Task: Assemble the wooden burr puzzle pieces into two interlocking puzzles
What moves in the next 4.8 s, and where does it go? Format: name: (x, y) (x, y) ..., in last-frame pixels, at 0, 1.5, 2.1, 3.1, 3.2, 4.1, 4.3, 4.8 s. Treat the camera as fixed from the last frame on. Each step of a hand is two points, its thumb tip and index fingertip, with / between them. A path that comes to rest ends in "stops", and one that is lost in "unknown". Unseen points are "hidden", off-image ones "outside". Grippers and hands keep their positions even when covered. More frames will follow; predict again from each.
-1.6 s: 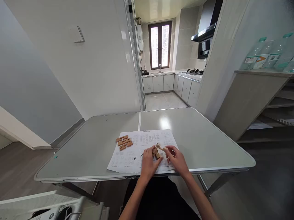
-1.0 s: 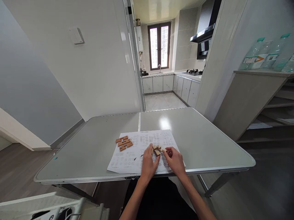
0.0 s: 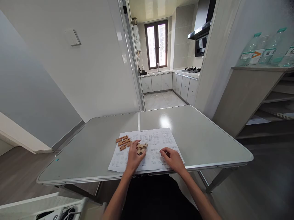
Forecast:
pale notched wooden block: (138, 149) (122, 151) stops
pale notched wooden block: (141, 150) (125, 149) stops
pale notched wooden block: (144, 148) (128, 148) stops
left hand: (144, 151)/(142, 141) (113, 151)/(112, 151) stops

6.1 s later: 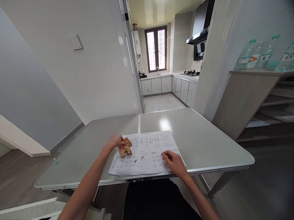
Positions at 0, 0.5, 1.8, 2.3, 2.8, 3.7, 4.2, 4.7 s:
flat brown slotted wooden piece: (126, 145) (127, 145) (128, 144) (129, 143) (139, 141) (158, 157) stops
flat brown slotted wooden piece: (125, 142) (126, 142) (127, 141) (128, 140) (138, 137) (158, 152) stops
flat brown slotted wooden piece: (124, 139) (125, 139) (126, 139) (127, 138) (137, 134) (159, 147) stops
left hand: (125, 141)/(124, 139) (127, 139)/(126, 137) (126, 143)/(126, 141) (127, 142)/(126, 139) (136, 143)/(134, 139) (157, 157)/(155, 152) (154, 147)/(152, 145) (151, 145)/(150, 145)

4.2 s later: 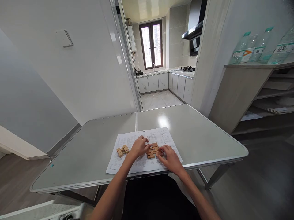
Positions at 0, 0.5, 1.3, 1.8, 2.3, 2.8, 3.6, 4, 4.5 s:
flat brown slotted wooden piece: (154, 155) (153, 154) (157, 150) (160, 147) (159, 149) (158, 150) (157, 152) stops
flat brown slotted wooden piece: (153, 150) (153, 150) (152, 150) (152, 146) (151, 146) (148, 147) (150, 147) stops
left hand: (150, 145)/(149, 143) (147, 143)/(147, 143) (155, 152)/(155, 150) (154, 147)/(153, 148) (152, 149)/(154, 146) (148, 150)/(150, 144) (149, 151)/(151, 143) stops
right hand: (159, 155)/(158, 152) (158, 156)/(158, 152) (160, 153)/(159, 153) (161, 149)/(161, 150) (159, 151)/(161, 153) (158, 153)/(161, 155) (158, 156)/(160, 157) stops

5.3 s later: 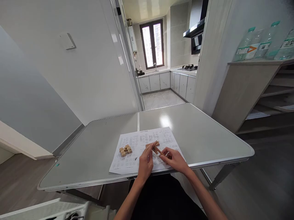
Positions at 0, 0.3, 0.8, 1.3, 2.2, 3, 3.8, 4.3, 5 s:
flat brown slotted wooden piece: (159, 152) (159, 152) (160, 152) (160, 151) (160, 150) (157, 148) (158, 148) (157, 147) (159, 143)
flat brown slotted wooden piece: (153, 146) (153, 146) (156, 148) (157, 148) (158, 148) (161, 149) (161, 150) (159, 149) (161, 146)
left hand: (153, 152)/(155, 144) (152, 151)/(155, 143) (155, 154)/(158, 146) (157, 155)/(159, 145) (157, 155)/(160, 145) (160, 157)/(163, 146) (158, 156)/(159, 150) (157, 157)/(158, 150) (149, 146)/(149, 143)
right hand: (160, 156)/(163, 158) (160, 157)/(162, 158) (160, 156)/(162, 157) (160, 155)/(162, 157) (161, 155)/(160, 156) (161, 152)/(162, 153) (160, 153)/(161, 156) (160, 152)/(160, 156) (162, 148)/(161, 152)

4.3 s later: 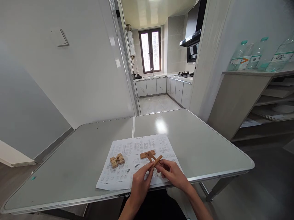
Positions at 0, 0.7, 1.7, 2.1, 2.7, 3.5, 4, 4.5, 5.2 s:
flat brown slotted wooden piece: (153, 159) (156, 154) (161, 149) (164, 147) (165, 148) (165, 148) (165, 148) (163, 151) (163, 153)
flat brown slotted wooden piece: (156, 162) (158, 158) (164, 152) (167, 150) (168, 150) (168, 151) (167, 151) (166, 153) (164, 153)
flat brown slotted wooden piece: (147, 154) (147, 154) (154, 153) (161, 154) (164, 154) (165, 154) (165, 155) (166, 155) (165, 152)
left hand: (153, 171)/(155, 163) (144, 158)/(144, 153) (148, 155)/(151, 156) (156, 155)/(158, 156) (158, 155)/(161, 156) (158, 154)/(160, 156) (159, 155)/(160, 157) (160, 155)/(160, 158) (158, 151)/(159, 154)
right hand: (157, 166)/(156, 170) (159, 161)/(158, 164) (165, 155)/(163, 160) (169, 153)/(166, 160) (170, 154)/(168, 159) (170, 155)/(167, 159) (170, 155)/(166, 159) (169, 156)/(166, 163) (168, 156)/(166, 164)

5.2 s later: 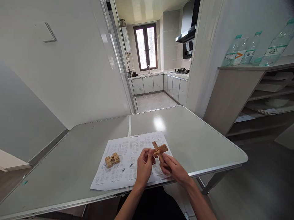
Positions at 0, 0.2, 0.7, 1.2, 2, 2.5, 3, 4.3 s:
flat brown slotted wooden piece: (158, 152) (157, 151) (153, 147) (154, 142) (158, 137) stops
flat brown slotted wooden piece: (159, 152) (158, 151) (153, 147) (154, 144) (158, 137) stops
flat brown slotted wooden piece: (160, 150) (159, 150) (154, 147) (155, 144) (159, 136) stops
pale notched wooden block: (108, 162) (108, 162) (108, 162) (108, 162) (108, 163) (114, 163) (148, 163) (143, 160)
pale notched wooden block: (113, 160) (113, 160) (113, 160) (113, 160) (112, 161) (117, 160) (151, 161) (153, 162)
pale notched wooden block: (116, 158) (116, 158) (116, 158) (116, 158) (116, 158) (121, 158) (154, 158) (163, 158)
left hand: (153, 150)/(154, 153) (153, 150)/(155, 152) (135, 161)/(135, 160) (127, 164)/(126, 158) (116, 162)/(111, 154) (121, 164)/(115, 155) (155, 166)/(149, 155) (144, 165)/(141, 159)
right hand: (163, 155)/(161, 163) (163, 155)/(161, 163) (164, 146)/(167, 155) (147, 153)/(147, 154) (153, 161)/(152, 164) (152, 161)/(152, 164) (157, 171)/(155, 155) (159, 164)/(163, 151)

